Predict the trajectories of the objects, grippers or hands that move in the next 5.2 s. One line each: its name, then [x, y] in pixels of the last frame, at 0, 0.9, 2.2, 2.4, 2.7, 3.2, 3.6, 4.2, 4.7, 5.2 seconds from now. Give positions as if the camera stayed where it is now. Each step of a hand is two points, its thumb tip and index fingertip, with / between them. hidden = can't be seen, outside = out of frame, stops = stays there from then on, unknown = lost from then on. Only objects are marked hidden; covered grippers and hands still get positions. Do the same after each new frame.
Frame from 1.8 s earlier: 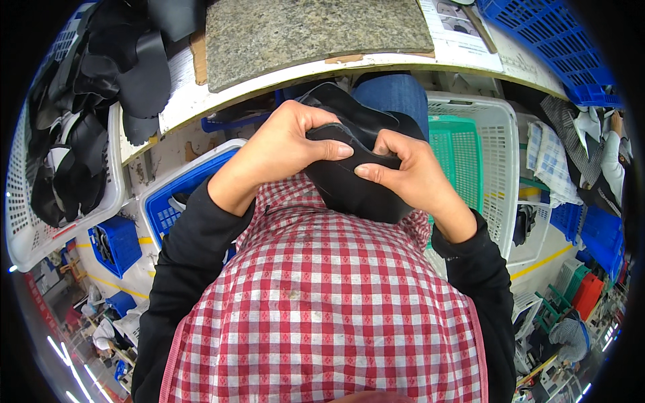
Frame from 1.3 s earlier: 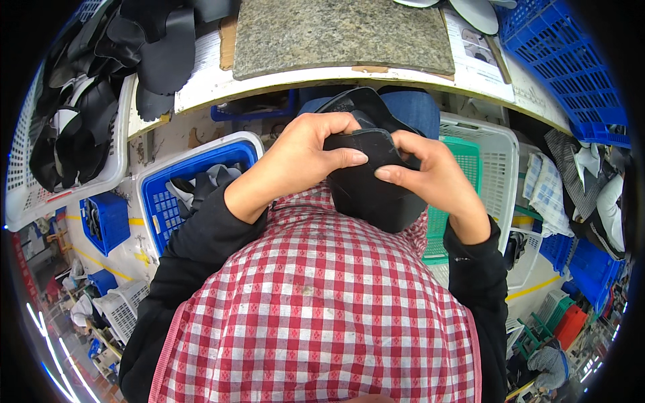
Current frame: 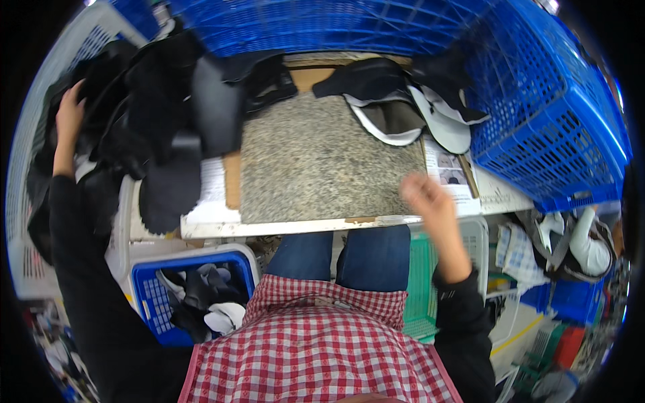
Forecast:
black leather boot upper: [101, 86] [96, 131] stops
black leather boot upper with lining: [443, 99] [359, 150] [346, 159] [357, 168] [358, 160] [337, 175] [346, 151] [361, 169] [359, 190] [353, 193]
left hand: [81, 102]/[83, 83] [304, 174]/[327, 157] [322, 272]/[317, 264] [319, 272]/[317, 261] [320, 267]/[332, 262] [305, 278]/[330, 284] [339, 266]/[359, 269] [342, 253]/[363, 246] [348, 270]/[360, 262] [346, 284]/[357, 273]
right hand: [405, 192]/[411, 184] [389, 237]/[392, 236] [439, 194]/[433, 195] [472, 199]/[451, 198] [428, 256]/[384, 266] [448, 245]/[439, 245] [379, 248]/[391, 223] [397, 248]/[393, 242] [407, 271]/[404, 260] [408, 278]/[410, 271]

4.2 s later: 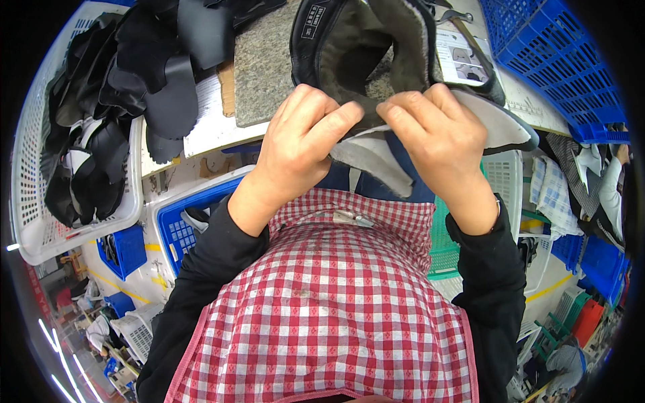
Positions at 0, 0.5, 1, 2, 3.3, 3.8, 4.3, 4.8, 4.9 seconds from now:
black leather boot upper with lining: [378, 81] [377, 100] [375, 109] [337, 56] [312, 93] [332, 32] [348, 66] stops
left hand: [333, 132]/[353, 117] [342, 151]/[353, 138] [338, 168]/[348, 149] [300, 86]/[326, 62] [340, 157]/[352, 138] [308, 102]/[334, 85] [343, 135]/[357, 124] [361, 154]/[369, 134] [365, 149]/[367, 131]
right hand: [402, 126]/[392, 113] [416, 152]/[407, 133] [417, 160]/[417, 148] [351, 110]/[365, 103] [345, 97]/[341, 100] [371, 43]/[360, 51] [389, 97]/[380, 93] [400, 135]/[395, 109] [398, 125]/[389, 104]

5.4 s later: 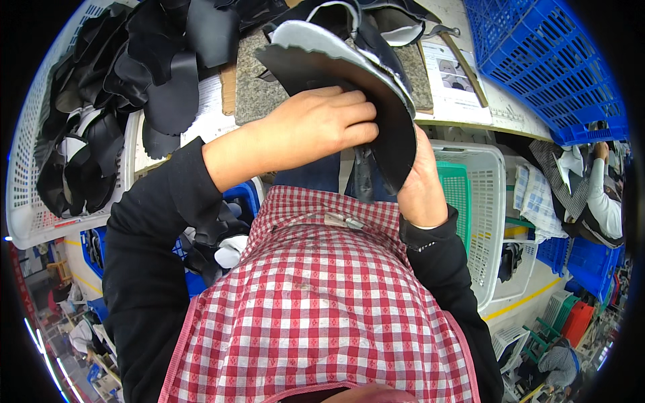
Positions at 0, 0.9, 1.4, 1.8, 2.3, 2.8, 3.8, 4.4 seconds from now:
black leather boot upper with lining: [348, 76] [353, 68] [332, 83] [334, 102] [313, 106] [297, 113] [368, 148] [356, 147]
left hand: [347, 132]/[367, 129] [351, 208]/[374, 187] [332, 109]/[340, 104] [317, 127]/[346, 125] [287, 133]/[290, 123] [259, 125]/[261, 101] [311, 184]/[314, 164] [318, 167]/[322, 168]
right hand: [408, 118]/[386, 101] [398, 91]/[387, 84] [382, 101]/[379, 90] [373, 94]/[372, 83] [351, 99]/[358, 114] [324, 118]/[322, 121] [351, 200]/[357, 199] [330, 185]/[336, 184]

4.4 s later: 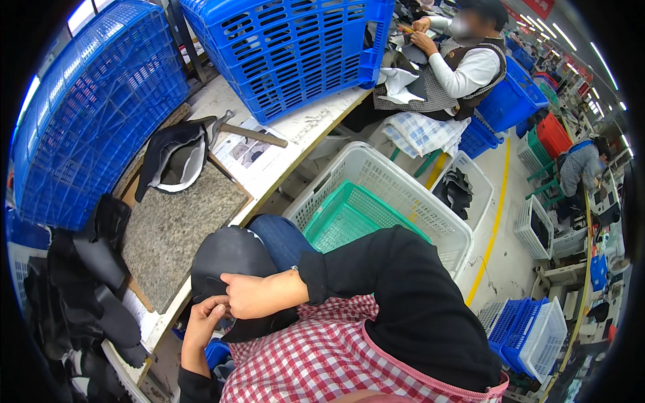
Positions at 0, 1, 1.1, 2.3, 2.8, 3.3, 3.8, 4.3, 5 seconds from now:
black leather boot upper with lining: [237, 270] [240, 291] [239, 291] [241, 293] [240, 293] [226, 325] [235, 321] [230, 322] [231, 325]
left hand: [227, 305]/[231, 302] [255, 307]/[258, 300] [254, 307]/[256, 299] [253, 310]/[255, 300] [255, 304]/[254, 304] [211, 313]/[213, 309] [220, 316]/[225, 305] [219, 324]/[225, 311] [216, 323]/[202, 307]
right hand: [245, 308]/[248, 304] [267, 308]/[267, 294] [265, 307]/[267, 294] [263, 307]/[270, 296] [264, 293]/[265, 273] [237, 315]/[239, 304] [251, 317]/[252, 309] [240, 324]/[239, 314] [230, 319]/[236, 307]

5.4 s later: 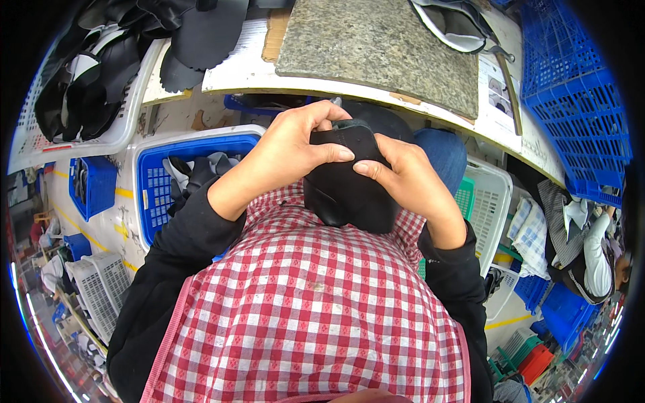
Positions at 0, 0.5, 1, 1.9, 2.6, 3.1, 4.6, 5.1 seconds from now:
black leather boot upper with lining: [351, 173] [346, 173] [351, 176] [347, 181] [294, 184] [347, 168] [342, 161] [339, 152]
left hand: [345, 156]/[346, 125] [346, 159]/[342, 147] [357, 157]/[356, 148] [340, 159]/[334, 153] [295, 60]/[295, 85] [335, 141]/[348, 106] [320, 199]/[332, 189] [371, 194]/[365, 188]
right hand: [357, 167]/[366, 157] [359, 169]/[382, 171] [357, 171]/[368, 164] [357, 180]/[376, 178] [372, 170]/[371, 142] [396, 174]/[397, 159] [389, 211]/[397, 188] [394, 202]/[396, 187]

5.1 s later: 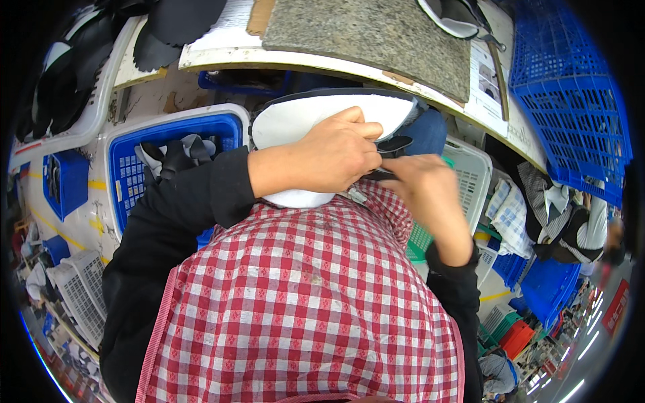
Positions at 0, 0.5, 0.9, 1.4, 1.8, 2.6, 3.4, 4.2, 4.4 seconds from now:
black leather boot upper with lining: [328, 131] [390, 127] [366, 146] [331, 160] [340, 155] [360, 140] [345, 155] [344, 169] [344, 169]
left hand: [362, 174]/[356, 168] [368, 122]/[373, 111] [352, 148]/[349, 136] [329, 211]/[326, 208] [326, 189]/[336, 184] [352, 141]/[364, 128] [344, 138]/[353, 123] [349, 152]/[359, 149] [347, 154]/[357, 149]
right hand: [385, 183]/[388, 167] [357, 152]/[360, 151] [391, 148]/[403, 139] [368, 128]/[372, 140] [388, 118]/[393, 129] [354, 162]/[356, 160] [369, 166]/[369, 154] [372, 166]/[381, 152] [370, 160]/[384, 148]

